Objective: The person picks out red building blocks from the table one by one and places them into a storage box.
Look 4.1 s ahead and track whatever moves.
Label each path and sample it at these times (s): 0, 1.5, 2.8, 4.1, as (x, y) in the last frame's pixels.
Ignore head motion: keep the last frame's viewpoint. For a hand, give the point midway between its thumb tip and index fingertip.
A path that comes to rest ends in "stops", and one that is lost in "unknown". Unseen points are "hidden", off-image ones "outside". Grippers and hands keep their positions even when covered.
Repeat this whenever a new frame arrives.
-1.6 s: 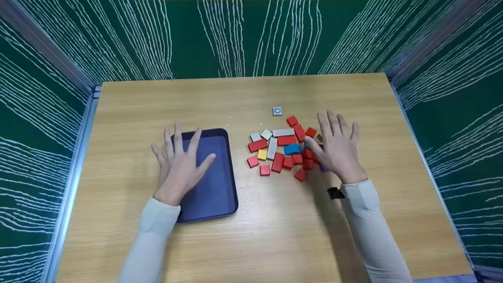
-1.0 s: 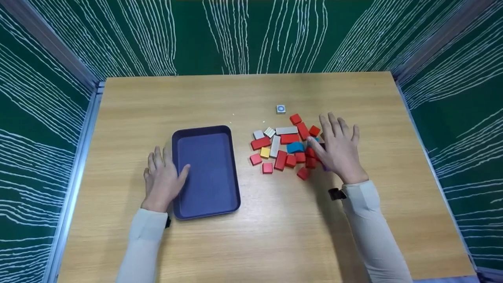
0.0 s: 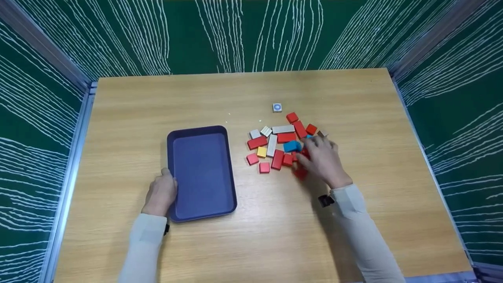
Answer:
red cube block: (288, 160) (246, 167) (222, 199) (223, 199)
right hand: (309, 146) (259, 167) (237, 189) (290, 159)

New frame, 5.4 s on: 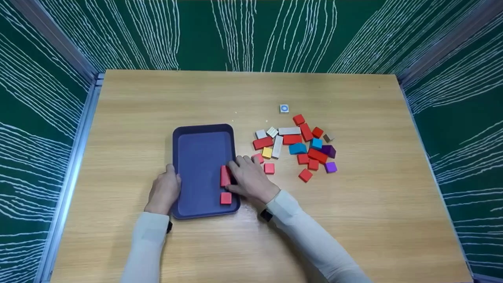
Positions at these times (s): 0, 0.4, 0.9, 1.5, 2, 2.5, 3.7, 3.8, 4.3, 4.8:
long red block: (263, 143) (263, 143) (262, 143) (261, 142) (261, 142) (252, 138) (218, 157) stops
right hand: (238, 174) (237, 175) (255, 146) (276, 142) (273, 146) (264, 139) (232, 157) (232, 157) (265, 134) (318, 124)

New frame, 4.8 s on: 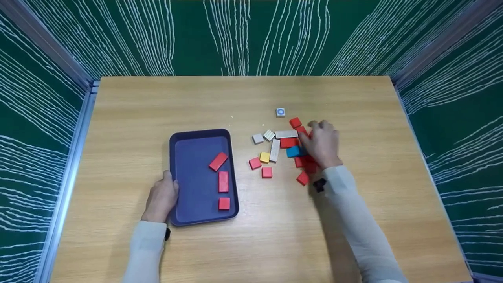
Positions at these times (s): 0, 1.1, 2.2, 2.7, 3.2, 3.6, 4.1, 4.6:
red cube block: hidden (313, 130) (223, 140) (222, 144) stops
right hand: (314, 127) (323, 130) (233, 138) (234, 142) (234, 142) (256, 128) (309, 125) (314, 136)

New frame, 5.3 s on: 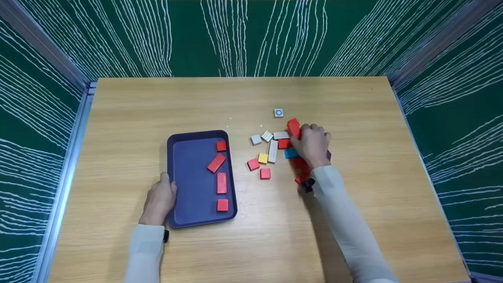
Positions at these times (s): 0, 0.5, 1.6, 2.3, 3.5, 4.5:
long red block: (294, 130) (238, 143) (201, 183) stops
long red block: (284, 144) (284, 144) (284, 144) (284, 144) (284, 143) (223, 146)
right hand: (305, 133) (251, 145) (218, 182) (253, 157) (294, 142) (236, 142)

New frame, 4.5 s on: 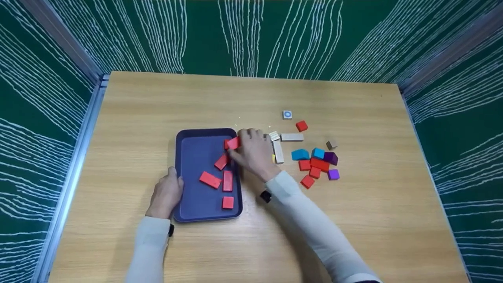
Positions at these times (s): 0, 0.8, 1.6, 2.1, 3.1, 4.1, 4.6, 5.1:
long red block: (232, 144) (212, 157) (215, 154) stops
red cube block: (302, 126) (302, 126) (302, 126) (302, 126) (295, 122) (216, 170) (209, 199) (209, 201)
right hand: (245, 141) (223, 154) (254, 129) (303, 120) (306, 120) (226, 167) (218, 196) (219, 199)

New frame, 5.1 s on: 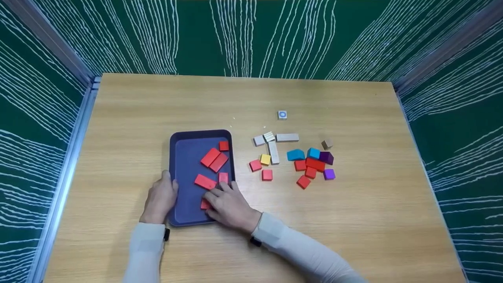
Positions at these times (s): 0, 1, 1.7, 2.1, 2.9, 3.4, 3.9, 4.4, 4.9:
long red block: (316, 164) (316, 164) (314, 164) (315, 163) (286, 155) (252, 153) (211, 159) (196, 166) (196, 170)
right hand: (214, 202) (322, 158) (331, 163) (331, 163) (301, 155) (269, 151) (227, 156) (212, 163) (212, 167)

